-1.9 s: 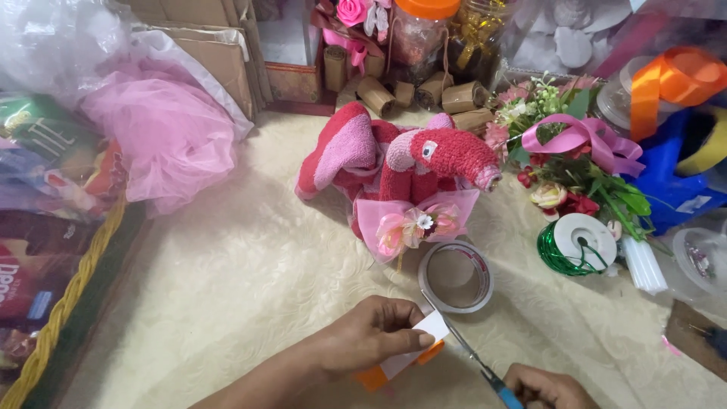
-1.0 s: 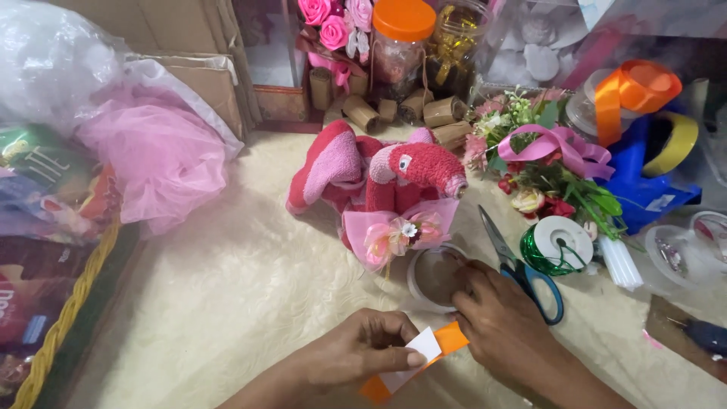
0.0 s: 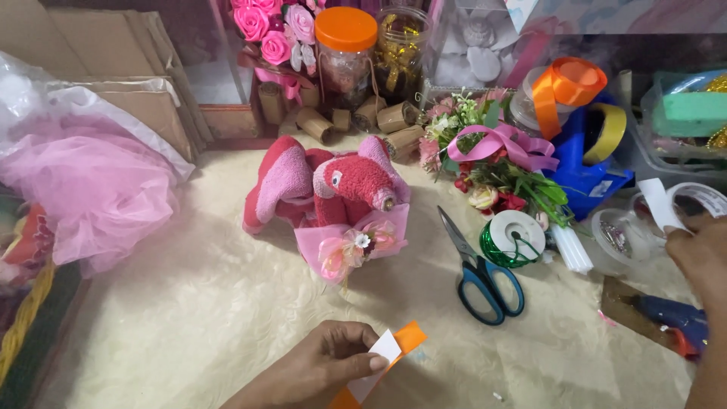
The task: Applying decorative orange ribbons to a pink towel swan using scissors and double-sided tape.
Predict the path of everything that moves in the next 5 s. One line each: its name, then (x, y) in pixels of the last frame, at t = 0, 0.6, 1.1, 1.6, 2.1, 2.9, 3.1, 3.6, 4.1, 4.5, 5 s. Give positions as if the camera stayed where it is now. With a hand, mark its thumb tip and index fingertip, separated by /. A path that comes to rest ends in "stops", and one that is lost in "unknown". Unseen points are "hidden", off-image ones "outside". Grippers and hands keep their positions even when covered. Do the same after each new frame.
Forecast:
white double-sided tape roll: (695, 209) (683, 206) (677, 208) (667, 211) (651, 216) stops
short orange ribbon strip: (384, 362) (384, 360) (384, 361) (381, 358) (391, 340) (442, 279) (450, 275) (441, 287) (438, 258) (440, 238) (404, 252)
white tape strip with paper backing: (376, 362) (376, 361) (376, 361) (374, 359) (383, 343) (430, 280) (428, 275) (441, 278) (439, 249) (441, 232) (430, 247)
left hand: (384, 362)/(379, 365) (384, 361)/(382, 366) (386, 359)/(383, 365) (384, 356)/(382, 360) (389, 347)/(387, 353) (418, 292)/(418, 286) (416, 288)/(419, 277) (389, 282)/(427, 277) (388, 256)/(405, 270) (394, 257)/(393, 268) (415, 263)/(406, 266)
right hand: (669, 225)/(681, 227) (666, 230)/(670, 239) (624, 200)/(652, 213) (632, 205)/(653, 214) (621, 245)/(609, 233) (424, 289)/(444, 290) (433, 279)/(451, 291) (469, 269)/(476, 279) (481, 235)/(480, 243) (487, 221)/(464, 183) (442, 244)/(448, 241)

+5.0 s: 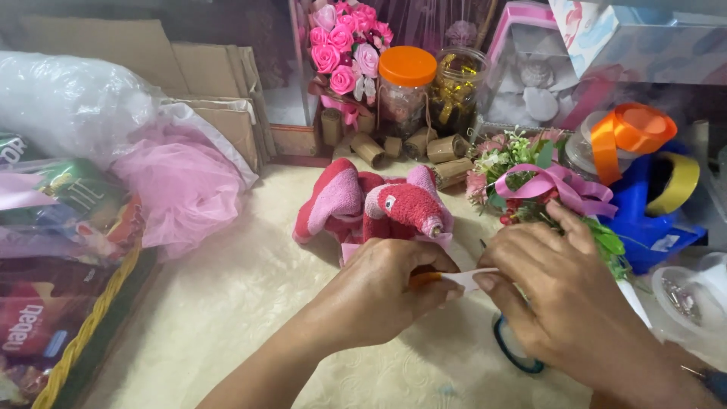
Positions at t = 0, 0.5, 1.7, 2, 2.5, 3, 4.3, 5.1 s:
short orange ribbon strip: (443, 279) (469, 267) (454, 264) (453, 263) (451, 264) (449, 265) (451, 250) (450, 249)
white tape strip with paper backing: (469, 278) (484, 263) hidden hidden hidden hidden hidden hidden
left hand: (453, 292)/(443, 294) (422, 277)/(432, 284) (444, 272)/(442, 284) (437, 268)/(430, 284) (447, 270)/(435, 283) (441, 271)/(424, 279) (443, 262)/(417, 277) (440, 256)/(426, 273)
right hand: (482, 278)/(488, 276) (511, 250)/(510, 248) (468, 281)/(474, 286) (465, 276)/(469, 282) (464, 272)/(468, 285) (464, 272)/(464, 282) (465, 266)/(471, 276) (475, 259)/(472, 280)

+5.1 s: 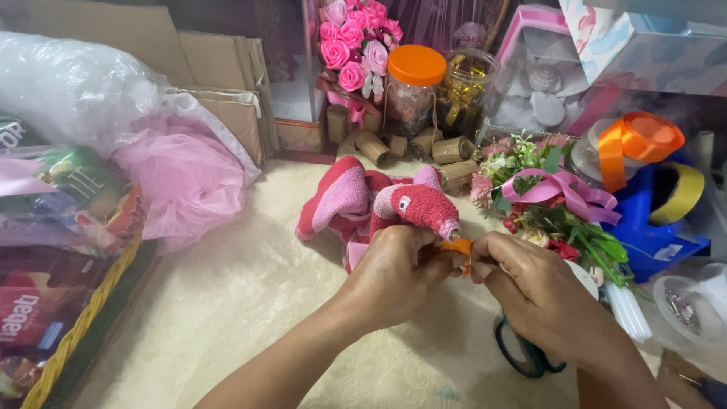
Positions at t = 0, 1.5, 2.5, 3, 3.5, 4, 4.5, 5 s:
short orange ribbon strip: (459, 251) (461, 275) (467, 263) (488, 260) (493, 298) (495, 332) (491, 364) (477, 340)
white tape strip with paper backing: hidden hidden (487, 259) (562, 246) (655, 292) (603, 299) stops
left hand: (449, 258)/(435, 275) (460, 262)/(473, 267) (461, 264)/(477, 263) (471, 271)/(485, 277) (485, 307)/(499, 306) (481, 338)/(488, 333) (472, 364)/(465, 354) (415, 329)/(439, 311)
right hand: (484, 262)/(480, 283) (478, 261)/(480, 284) (503, 263)/(494, 277) (582, 247)/(576, 262) (700, 307)/(699, 308) (638, 285)/(650, 283) (534, 318)/(431, 322) (525, 352)/(502, 328)

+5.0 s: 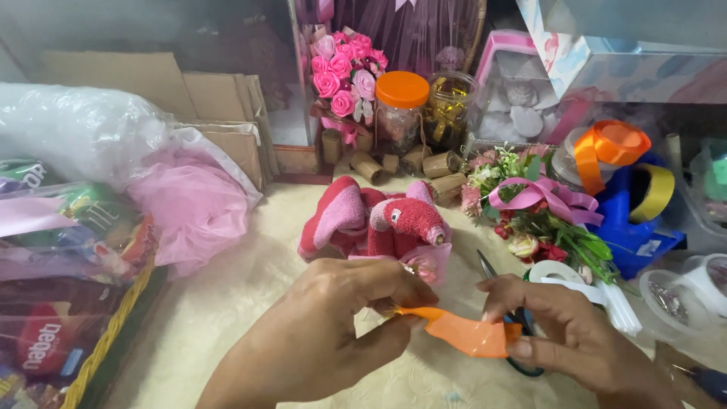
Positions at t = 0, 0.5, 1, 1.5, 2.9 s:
short orange ribbon strip: (466, 334) (484, 327) (445, 264) (433, 256) (430, 229)
left hand: (407, 323)/(427, 307) (381, 319)/(417, 324) (351, 287)/(361, 280) (311, 280)/(356, 273) (390, 234)/(383, 210)
right hand: (512, 344)/(490, 324) (562, 302)/(576, 292) (509, 236)/(533, 229) (557, 283)/(499, 253) (483, 201)/(465, 208)

